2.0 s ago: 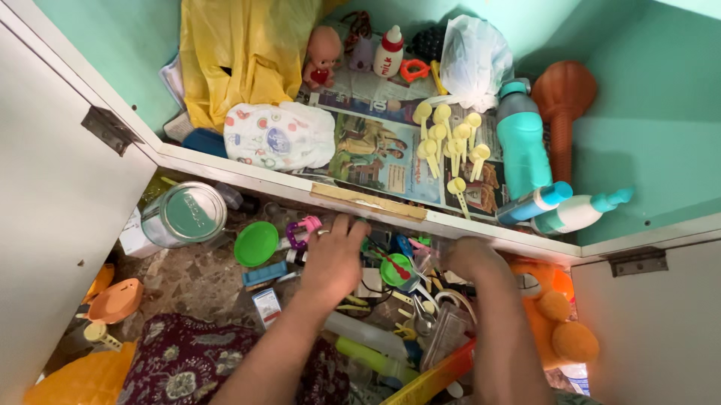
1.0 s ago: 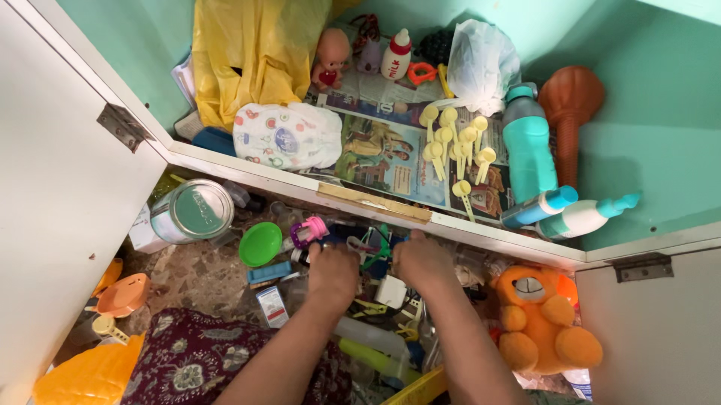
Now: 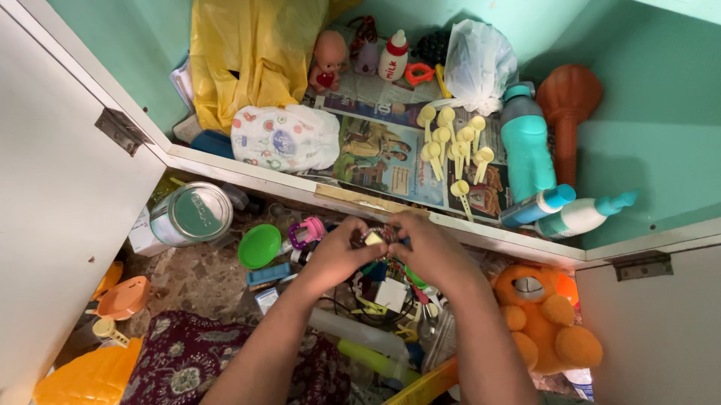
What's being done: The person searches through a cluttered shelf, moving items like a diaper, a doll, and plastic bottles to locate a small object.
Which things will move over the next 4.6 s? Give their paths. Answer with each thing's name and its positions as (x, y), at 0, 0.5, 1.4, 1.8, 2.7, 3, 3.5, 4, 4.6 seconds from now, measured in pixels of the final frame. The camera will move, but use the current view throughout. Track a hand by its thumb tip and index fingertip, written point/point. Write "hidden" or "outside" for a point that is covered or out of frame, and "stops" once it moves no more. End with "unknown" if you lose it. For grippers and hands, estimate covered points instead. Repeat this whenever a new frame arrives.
pale yellow measuring scoop: (374, 239) (376, 230) (424, 223) (388, 234) (395, 232) (416, 199) (462, 196) stops
dark beaded bracelet: (376, 241) (376, 231) (355, 228) hidden hidden hidden hidden hidden hidden
left hand: (384, 248)/(369, 237) (363, 214)/(361, 230) (362, 228)/(352, 225) (388, 247)/(383, 216) (397, 246)/(395, 209) (393, 244)/(387, 199) (394, 265)/(402, 223) (393, 265)/(399, 238) (392, 265)/(399, 239)
right hand: (390, 253)/(392, 230) (396, 252)/(401, 225) (455, 229)/(454, 230) (418, 234)/(421, 238) (418, 237)/(421, 226) (439, 228)/(442, 219) (474, 211)/(484, 208) (475, 215)/(483, 214) (474, 213)/(481, 215)

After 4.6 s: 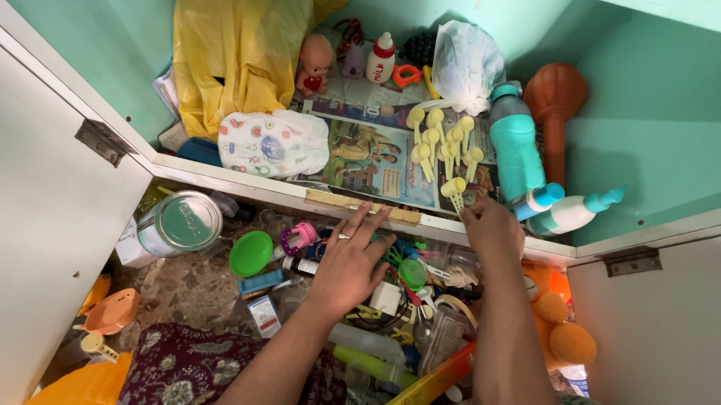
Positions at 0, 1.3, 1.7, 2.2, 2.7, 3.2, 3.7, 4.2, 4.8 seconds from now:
pale yellow measuring scoop: (452, 195) (451, 197) (451, 197) (451, 197) (451, 197) (451, 197) (445, 191) (359, 259) hidden
pale yellow measuring scoop: (458, 190) (458, 190) (458, 190) (458, 190) (458, 190) (458, 190) (404, 240) (351, 287) hidden
bunch of pale yellow scoops: (442, 141) (442, 141) (442, 141) (442, 141) (442, 141) (442, 141) (442, 141) (442, 141) (420, 125)
small green plastic cup: (412, 275) (412, 275) (408, 276) (403, 274) (393, 268) (384, 262) stops
left hand: (384, 267)/(390, 241) (394, 274)/(400, 265) (392, 288)/(398, 275) (387, 282)/(391, 265) (369, 251)/(368, 246) (376, 252)/(380, 237) (367, 247)/(374, 223) (358, 220)/(376, 207) (400, 255)/(405, 240)
right hand: (464, 212)/(471, 214) (414, 255)/(424, 251) (443, 291)/(446, 283) (414, 312)/(423, 281) (380, 264)/(381, 251) (399, 240)/(400, 231) (439, 200)/(453, 179) (372, 238)/(375, 236) (395, 141)/(428, 112)

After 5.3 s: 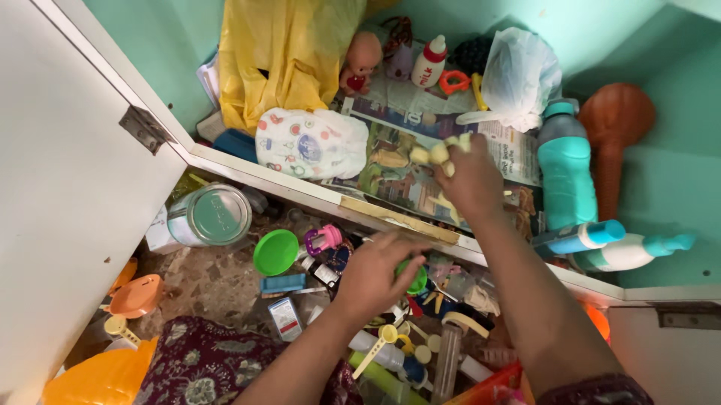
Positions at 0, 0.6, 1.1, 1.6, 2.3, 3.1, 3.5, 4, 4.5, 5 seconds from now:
bunch of pale yellow scoops: (443, 154) (372, 287) (382, 310) stops
pale yellow measuring scoop: hidden hidden hidden hidden (413, 199) (416, 201) (412, 199) (416, 192) (427, 186) (427, 177)
left hand: (422, 260)/(425, 246) (341, 205)/(355, 194) (368, 211)/(373, 200) (395, 237)/(374, 189) (391, 234)/(379, 195) (377, 219)/(380, 199) (393, 233)/(387, 205) (405, 257)/(405, 229) (405, 260)/(410, 229) (403, 263)/(409, 229)
right hand: (437, 168)/(447, 147) (375, 305)/(375, 282) (394, 260)/(394, 259) (416, 210)/(447, 176) (424, 204)/(435, 189) (413, 225)/(425, 215) (414, 211)/(420, 211) (421, 202)/(424, 199) (431, 215)/(435, 200) (433, 194)/(440, 186)

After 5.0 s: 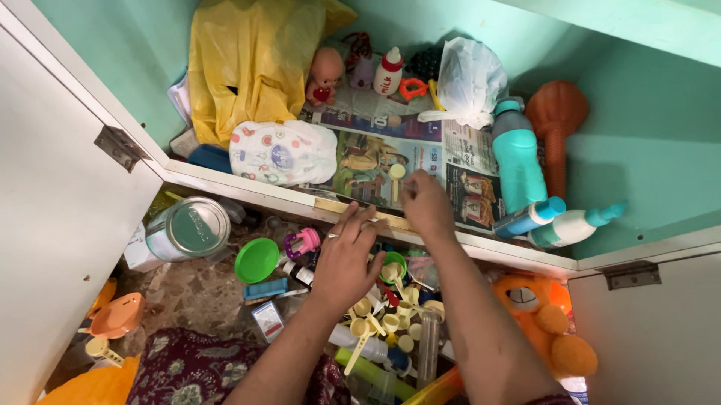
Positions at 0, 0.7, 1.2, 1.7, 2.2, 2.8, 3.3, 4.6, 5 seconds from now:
pale yellow measuring scoop: (397, 177) (397, 172) (394, 170) (382, 172) (380, 166) (427, 144) (437, 148) (430, 133) (430, 133)
left hand: (381, 254)/(383, 222) (374, 218)/(371, 195) (384, 183)/(394, 161) (386, 179)/(381, 159) (379, 172)/(369, 145) (374, 174)/(364, 173) (404, 193)/(385, 190) (402, 185)/(386, 177) (399, 185)/(385, 180)
right hand: (403, 191)/(409, 183) (388, 184)/(395, 177) (394, 184)/(396, 181) (394, 184)/(401, 177) (395, 186)/(399, 181) (438, 164)/(442, 162) (441, 171)/(447, 169) (445, 167)/(442, 137) (442, 152)/(445, 126)

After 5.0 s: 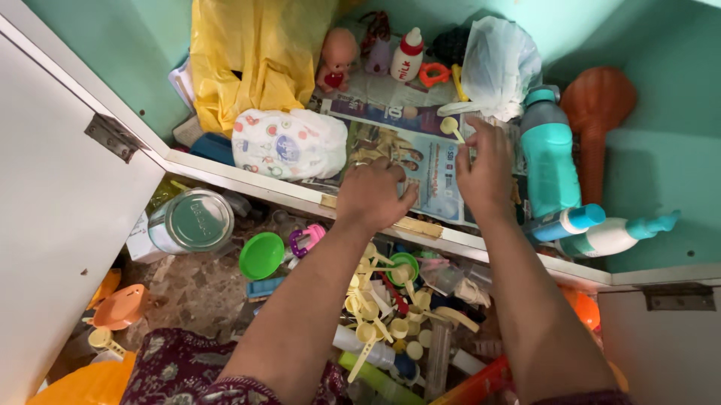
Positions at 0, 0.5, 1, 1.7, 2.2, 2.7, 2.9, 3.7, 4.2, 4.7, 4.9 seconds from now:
pale yellow measuring scoop: hidden hidden hidden hidden (378, 265) (368, 264) (401, 234) (472, 127) stops
right hand: (465, 150)/(469, 121) (386, 279)/(388, 281) (375, 267)/(378, 267) (379, 272)/(375, 268) (387, 268)/(377, 261) (387, 265)/(383, 259) (426, 238)/(430, 236) (480, 143)/(490, 144) (460, 147)/(469, 141) (451, 148)/(456, 140) (451, 147)/(459, 140)

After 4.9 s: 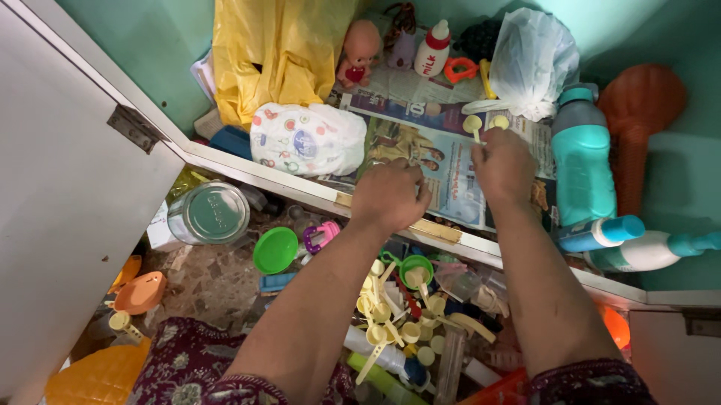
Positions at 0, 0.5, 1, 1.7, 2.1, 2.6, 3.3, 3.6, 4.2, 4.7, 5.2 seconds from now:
pale yellow measuring scoop: hidden hidden hidden hidden hidden hidden hidden hidden hidden (446, 251) (505, 168)
left hand: (425, 186)/(415, 186) (423, 187)/(414, 186) (424, 186)/(415, 186) (426, 185)/(415, 182) (428, 187)/(421, 186) (428, 220)/(422, 184) (402, 237)/(412, 183) (403, 227)/(411, 178) (396, 222)/(410, 187) (428, 219)/(425, 170) (426, 172)/(418, 153)
right hand: (477, 147)/(486, 141) (505, 150)/(515, 142) (502, 149)/(511, 142) (468, 192)/(482, 181) (467, 212)/(468, 210) (469, 214)/(471, 213) (472, 225)/(473, 213) (403, 275)/(407, 256) (387, 284)/(389, 262) (466, 277)/(471, 276) (507, 199)/(514, 197)

